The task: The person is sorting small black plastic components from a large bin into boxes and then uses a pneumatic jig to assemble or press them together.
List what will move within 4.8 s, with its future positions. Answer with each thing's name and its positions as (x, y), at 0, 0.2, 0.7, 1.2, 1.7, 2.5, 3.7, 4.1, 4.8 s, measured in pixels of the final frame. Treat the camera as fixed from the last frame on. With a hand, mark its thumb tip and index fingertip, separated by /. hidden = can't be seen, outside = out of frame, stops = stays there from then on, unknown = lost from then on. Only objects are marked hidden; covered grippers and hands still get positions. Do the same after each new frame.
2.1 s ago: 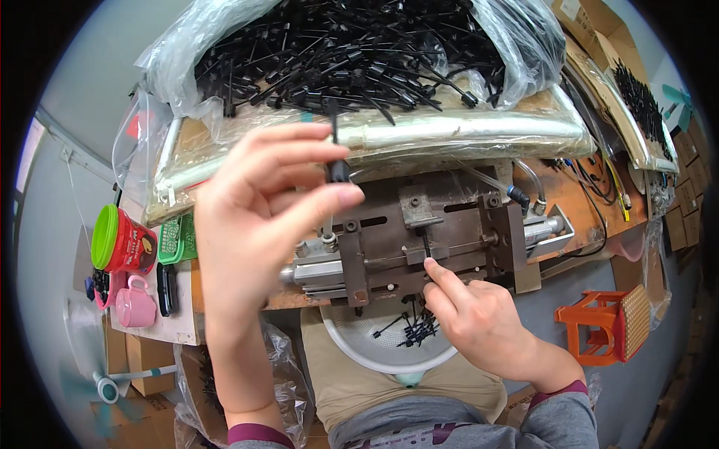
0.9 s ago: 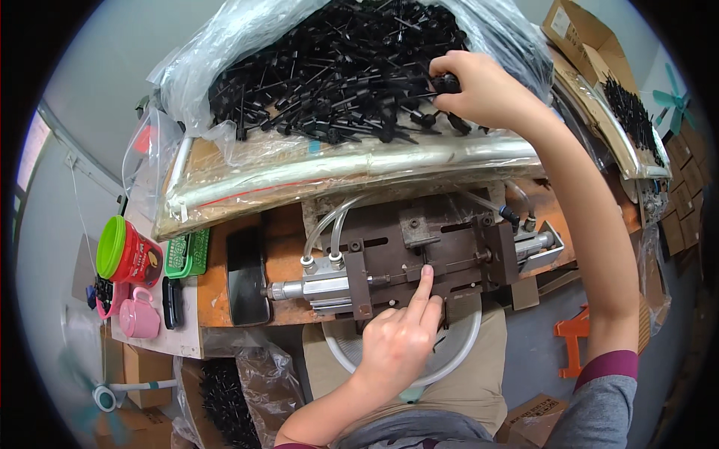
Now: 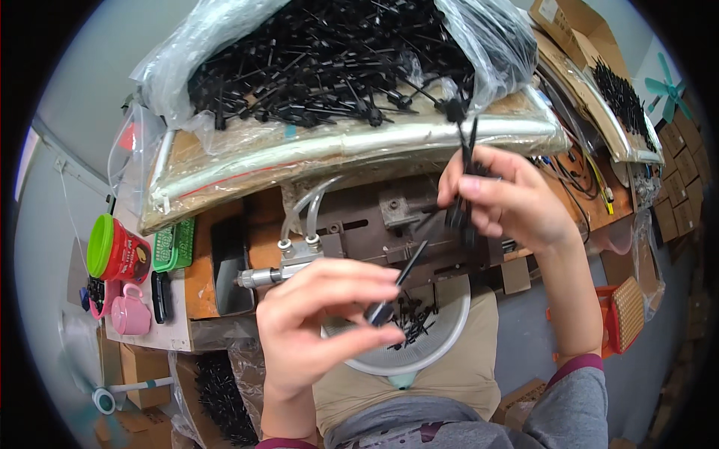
bunch of black plastic stems: (464, 191) (476, 190) (485, 237) (455, 262) (501, 253) (495, 232) (486, 214) hidden hidden
black plastic stem: (395, 287) (404, 255) (404, 245) (410, 272) hidden hidden hidden hidden hidden
black plastic stem: hidden hidden hidden hidden (481, 286) (448, 299) hidden hidden hidden
left hand: (397, 330)/(389, 284) (409, 318)/(413, 297) (413, 306)/(413, 286) (435, 336)/(453, 311) (410, 313)/(413, 296) (434, 348)/(445, 319) (416, 310)/(415, 291) (443, 313)/(439, 284) (415, 304)/(413, 288)
right hand: (468, 184)/(452, 185) (478, 178)/(466, 180) (481, 230)/(474, 240) (446, 271)/(440, 281) (492, 254)/(484, 260) (486, 234)/(463, 230) (481, 246)/(475, 220) (457, 286)/(451, 248) (470, 295)/(485, 258)

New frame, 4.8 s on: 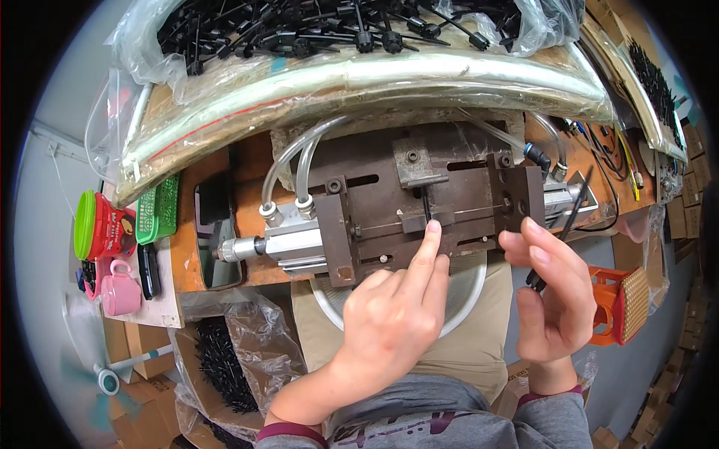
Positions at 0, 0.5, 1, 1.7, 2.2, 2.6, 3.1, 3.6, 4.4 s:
black plastic stem: (428, 210) (433, 232) hidden hidden hidden hidden hidden hidden hidden
black plastic stem: (564, 230) (467, 246) (425, 210) hidden hidden hidden hidden hidden hidden
black plastic stem: hidden hidden (366, 50) (424, 207) (431, 243) hidden hidden hidden hidden
black plastic stem: hidden hidden hidden (423, 41) (455, 233) (428, 207) hidden hidden hidden
black plastic stem: hidden hidden hidden hidden hidden (313, 19) (239, 27) (419, 245) hidden
bunch of black plastic stems: hidden hidden hidden hidden hidden hidden hidden (348, 28) (491, 165)
left hand: (434, 283)/(435, 264) (391, 116)/(385, 86) (381, 73)/(377, 48) (430, 282)/(432, 261) (287, 32)/(264, 12) (319, 23)/(296, 18) (253, 49)/(235, 23) (427, 304)/(419, 281) (446, 287)/(440, 255)
right hand: (507, 285)/(538, 246) (470, 291)/(478, 273) (449, 287)/(451, 275) (414, 86)/(430, 58) (471, 283)/(470, 266) (451, 286)/(452, 273) (341, 58)/(355, 37) (371, 43)/(364, 22) (477, 185)/(470, 129)

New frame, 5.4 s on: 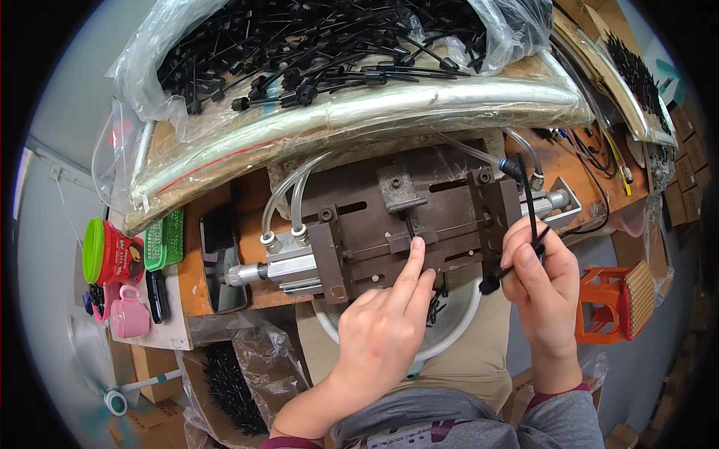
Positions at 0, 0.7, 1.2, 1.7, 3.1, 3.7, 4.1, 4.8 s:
black plastic stem: (508, 267) (413, 234) hidden hidden hidden hidden hidden hidden
black plastic stem: hidden (522, 228) (465, 242) (415, 228) hidden hidden hidden hidden
bunch of black plastic stems: hidden hidden hidden (408, 58) (463, 94) (476, 196) (531, 284) hidden
black plastic stem: hidden hidden hidden hidden hidden (432, 286) (414, 230) hidden
left hand: (420, 302)/(420, 280) (423, 301)/(423, 281) (449, 305)/(455, 280) (428, 301)/(423, 283) (418, 266)/(384, 192) (430, 341)/(436, 315) (422, 301)/(423, 280) (445, 331)/(440, 286)
right hand: (515, 246)/(505, 251) (534, 242)/(518, 265) (458, 276)/(427, 257) (418, 66)/(399, 41) (457, 54)/(441, 18) (465, 255)/(461, 225) (494, 292)/(536, 288) (502, 314)/(504, 298)

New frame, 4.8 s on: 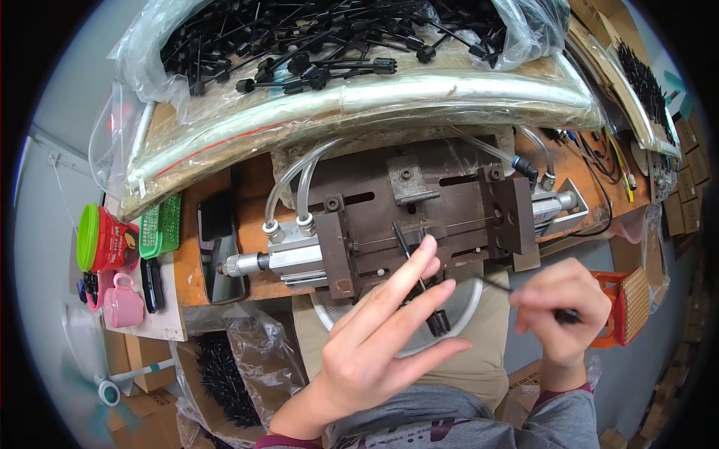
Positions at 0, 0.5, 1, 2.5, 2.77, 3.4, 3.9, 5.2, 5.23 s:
black plastic stem: (420, 281) (422, 221) hidden hidden hidden hidden hidden hidden hidden
black plastic stem: (534, 301) (548, 262) (486, 271) hidden hidden hidden hidden hidden hidden
black plastic stem: hidden hidden hidden (402, 257) (422, 232) hidden hidden hidden hidden
bunch of black plastic stems: hidden hidden hidden hidden (314, 6) (519, 52) (506, 200) (533, 260) (535, 256)
left hand: (453, 330)/(451, 283) (433, 292)/(433, 266) (425, 264)/(418, 223) (414, 321)/(414, 291) (431, 306)/(432, 286) (453, 307)/(436, 253) (441, 335)/(461, 306) (429, 316)/(432, 295) (425, 308)/(428, 289)
right hand: (512, 315)/(516, 298) (607, 338)/(538, 243) (480, 307)/(479, 275) (315, 65)/(300, 41) (337, 22)/outside (489, 40)/(469, 39) (468, 208)/(455, 196) (505, 255)/(504, 227) (509, 250)/(508, 223)

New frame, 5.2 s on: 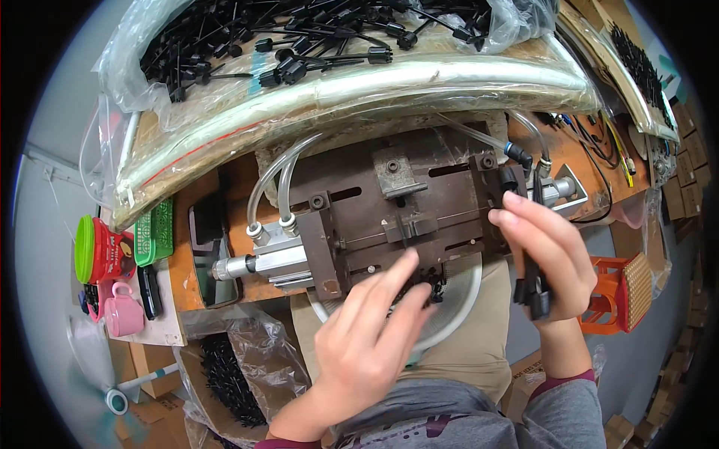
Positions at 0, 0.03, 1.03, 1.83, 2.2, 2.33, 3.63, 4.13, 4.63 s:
bunch of black plastic stems: (528, 253) (531, 249) (549, 237) (522, 275) (508, 287) (493, 300) hidden hidden hidden
black plastic stem: hidden hidden hidden (411, 228) (408, 220) (413, 242) hidden hidden hidden
black plastic stem: hidden hidden hidden hidden (500, 277) (481, 284) hidden hidden hidden
black plastic stem: hidden hidden hidden hidden (530, 281) (511, 294) (411, 215) (418, 210) hidden
left hand: (422, 313)/(423, 293) (417, 305)/(419, 286) (419, 299)/(419, 280) (425, 300)/(424, 281) (433, 302)/(431, 273) (456, 328)/(459, 291) (440, 372)/(437, 340) unknown
right hand: (498, 248)/(495, 219) (502, 243)/(499, 215) (512, 233)/(505, 207) (496, 252)/(504, 217) (499, 282)/(497, 260) (486, 292)/(480, 271) (436, 288)/(432, 279) (440, 278)/(435, 271) (398, 349)/(392, 343)

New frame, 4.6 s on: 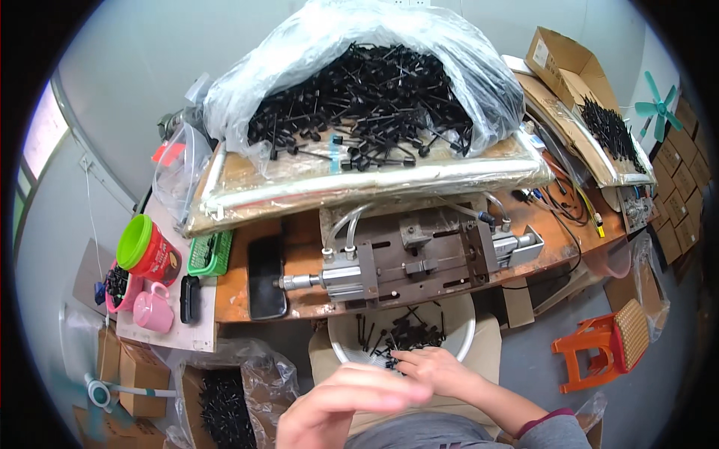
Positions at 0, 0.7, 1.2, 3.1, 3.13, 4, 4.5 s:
black plastic stem: hidden hidden hidden (362, 156) (358, 154) (413, 266) (422, 263)
bunch of black plastic stems: hidden hidden hidden hidden hidden (363, 163) (394, 134)
left hand: (387, 403)/(412, 390) (378, 416)/(309, 389) outside (347, 156)/(357, 145) (348, 156)/(356, 145) (424, 311)/(421, 289) (429, 312)/(428, 295)
right hand: (408, 374)/(403, 369) (394, 401)/(386, 386) outside/(585, 423) outside outside (382, 163)/(357, 147) (394, 147)/(392, 142)

